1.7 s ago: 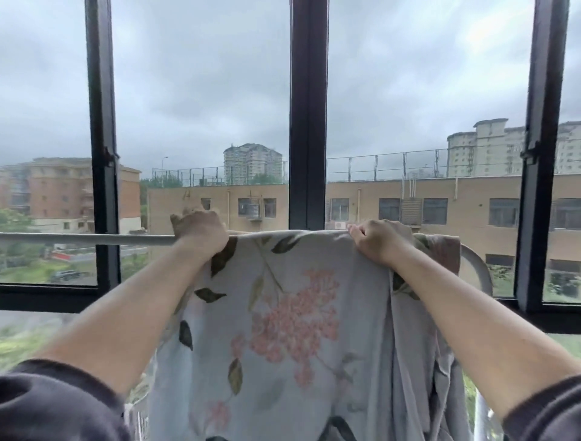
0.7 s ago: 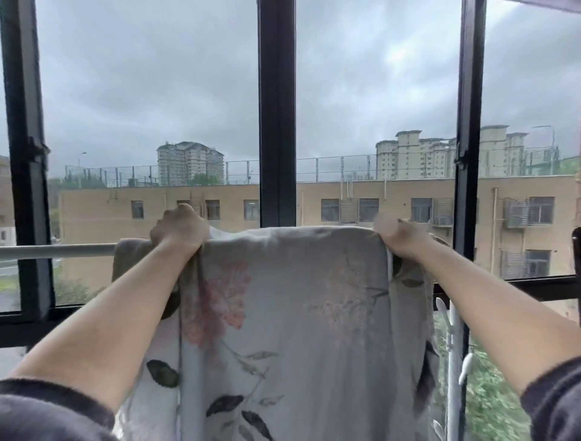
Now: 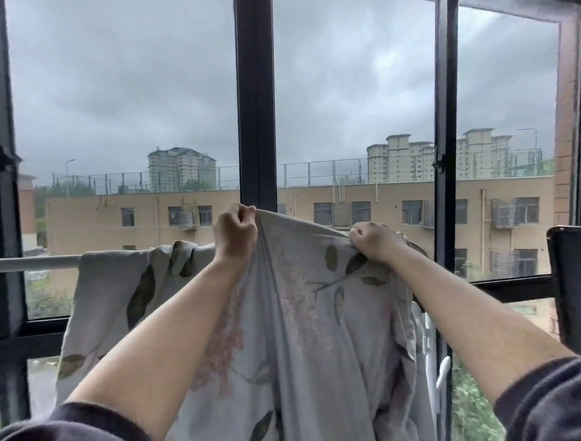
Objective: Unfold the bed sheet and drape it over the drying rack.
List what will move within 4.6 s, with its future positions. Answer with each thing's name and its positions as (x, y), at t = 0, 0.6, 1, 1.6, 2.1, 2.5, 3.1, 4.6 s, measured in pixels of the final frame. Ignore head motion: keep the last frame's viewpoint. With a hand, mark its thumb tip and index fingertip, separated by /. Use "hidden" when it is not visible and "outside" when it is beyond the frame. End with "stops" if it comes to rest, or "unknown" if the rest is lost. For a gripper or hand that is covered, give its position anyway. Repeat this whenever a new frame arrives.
floral bed sheet: (263, 332) (264, 338) (260, 331) (272, 336) (241, 327) (238, 339) (210, 332) (209, 335)
left hand: (247, 205)/(251, 217) (305, 236)/(296, 235) (226, 207)/(228, 216) (306, 223)/(310, 234) (204, 203)/(199, 206) (288, 230)/(278, 245) (193, 199)/(191, 208) (236, 228)/(230, 243)
right hand: (354, 230)/(353, 242) (353, 228)/(353, 231) (352, 226)/(356, 233) (368, 226)/(367, 233) (348, 230)/(350, 238) (354, 224)/(353, 239) (280, 203)/(284, 229) (315, 244)/(302, 248)

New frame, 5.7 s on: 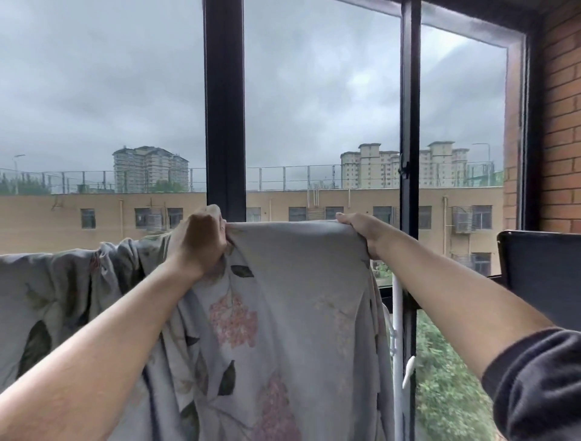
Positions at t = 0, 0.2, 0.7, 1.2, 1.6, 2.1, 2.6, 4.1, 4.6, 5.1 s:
floral bed sheet: (213, 332) (213, 334) (233, 341) (230, 344) (233, 340) (239, 341) (227, 350) (238, 346) (247, 340) (251, 336)
left hand: (221, 215)/(216, 223) (169, 217)/(163, 221) (287, 241)/(278, 243) (267, 232)/(266, 241) (264, 224)/(259, 235) (257, 229)/(250, 237) (260, 231)/(253, 241) (260, 233)/(254, 239) (221, 211)/(215, 216) (262, 228)/(270, 226)
right hand: (332, 217)/(331, 230) (345, 216)/(347, 223) (343, 247)/(339, 246) (330, 245)/(334, 253) (339, 239)/(336, 243) (354, 253)/(358, 250) (341, 252)/(326, 263) (356, 226)/(355, 235) (378, 221)/(386, 227) (362, 223)/(366, 226)

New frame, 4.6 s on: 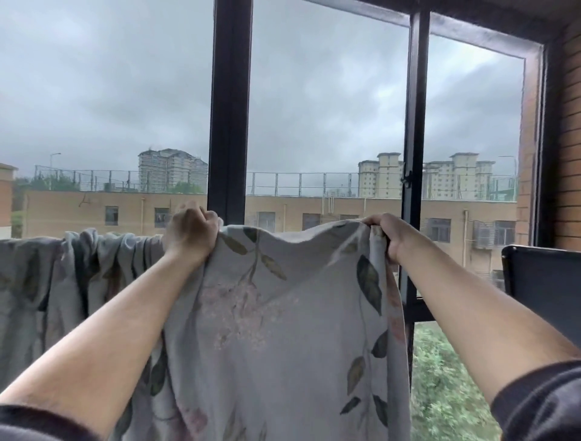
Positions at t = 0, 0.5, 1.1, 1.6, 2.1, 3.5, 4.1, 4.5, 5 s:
floral bed sheet: (218, 332) (223, 328) (239, 352) (219, 341) (226, 330) (206, 346) (145, 349) (105, 351) (75, 353)
left hand: (204, 208)/(200, 212) (243, 226)/(251, 225) (284, 242)/(278, 240) (250, 227)/(249, 216) (222, 225)/(222, 220) (183, 235)/(167, 248) (4, 230)/outside outside outside
right hand: (360, 225)/(364, 232) (343, 227)/(345, 230) (340, 221)/(343, 224) (350, 230)/(348, 231) (370, 228)/(377, 227) (264, 236)/(266, 235) (196, 228)/(202, 245) (47, 233)/(75, 244) (50, 235)/(79, 248)

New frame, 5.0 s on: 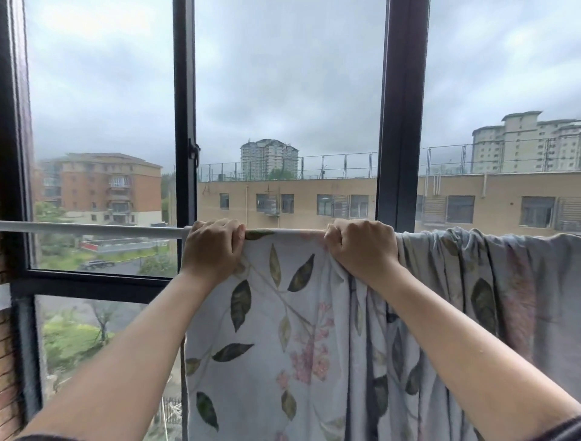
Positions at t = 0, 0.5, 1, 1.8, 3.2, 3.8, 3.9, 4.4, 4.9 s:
floral bed sheet: (368, 336) (318, 333) (302, 344) (277, 337) (237, 340) (251, 338) (248, 339) (231, 332) (251, 338)
left hand: (241, 226)/(234, 243) (188, 226)/(186, 236) (172, 243)/(171, 249) (131, 205)/(126, 203) (150, 215)/(144, 232) (152, 222)/(153, 236) (147, 222)/(150, 236) (144, 221)/(148, 234) (149, 222)/(151, 234)
right hand: (332, 227)/(337, 238) (325, 223)/(333, 236) (320, 222)/(326, 235) (292, 220)/(297, 231) (201, 211)/(206, 224) (275, 221)/(278, 233) (269, 216)/(274, 231) (206, 214)/(214, 231) (219, 228)/(246, 240)

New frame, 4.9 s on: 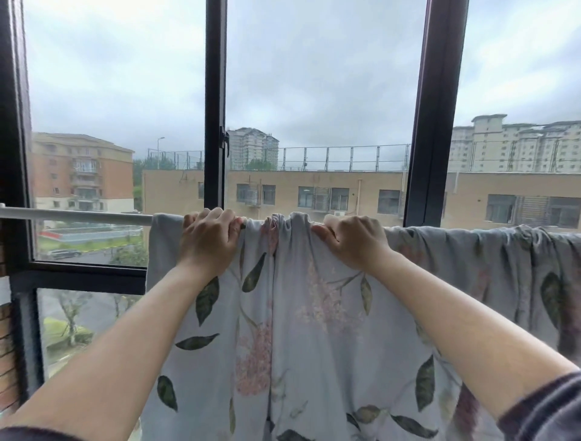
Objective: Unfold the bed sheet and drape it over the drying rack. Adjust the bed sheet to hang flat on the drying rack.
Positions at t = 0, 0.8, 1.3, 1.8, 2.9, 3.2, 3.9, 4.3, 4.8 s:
floral bed sheet: (354, 332) (373, 344) (314, 377) (256, 356) (229, 368) (211, 390) (171, 344) (142, 348) (134, 334)
left hand: (236, 217)/(231, 228) (232, 334)/(225, 302) (151, 406)/(151, 378) (136, 417)/(158, 402) (126, 349)/(136, 350) (130, 334)/(132, 342) (102, 219)/(119, 228) (88, 230)/(82, 250) (56, 184)/(49, 196)
right hand: (313, 224)/(333, 236) (314, 327)/(305, 293) (237, 382)/(235, 359) (151, 349)/(158, 350) (188, 341)/(201, 331) (171, 330)/(174, 339) (116, 191)/(115, 211) (89, 236)/(95, 238) (115, 208)/(120, 218)

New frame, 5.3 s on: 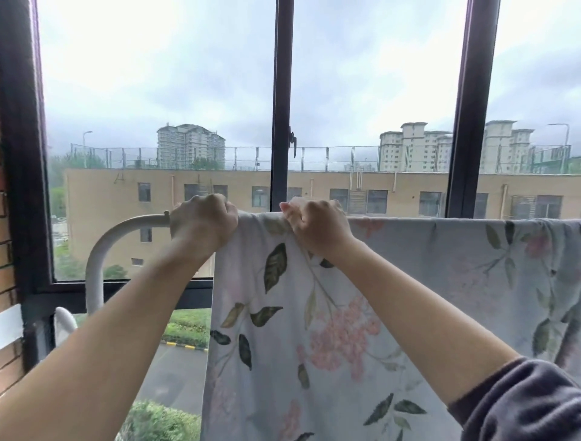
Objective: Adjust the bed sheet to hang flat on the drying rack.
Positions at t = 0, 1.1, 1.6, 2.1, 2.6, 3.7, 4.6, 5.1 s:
floral bed sheet: (368, 327) (336, 312) (337, 312) (328, 318) (298, 313) (244, 305) (267, 319) (246, 328)
left hand: (225, 195)/(221, 205) (188, 169)/(197, 176) (179, 178)/(184, 174) (190, 208)/(179, 224) (137, 195)/(136, 206) (42, 170)/(49, 173) (88, 235)/(109, 265) (99, 241)/(115, 251)
right hand: (286, 202)/(292, 223) (294, 199)/(295, 212) (288, 212)/(292, 222) (281, 202)/(276, 213) (242, 195)/(245, 208) (191, 177)/(200, 195) (195, 205)/(224, 227) (193, 220)/(206, 217)

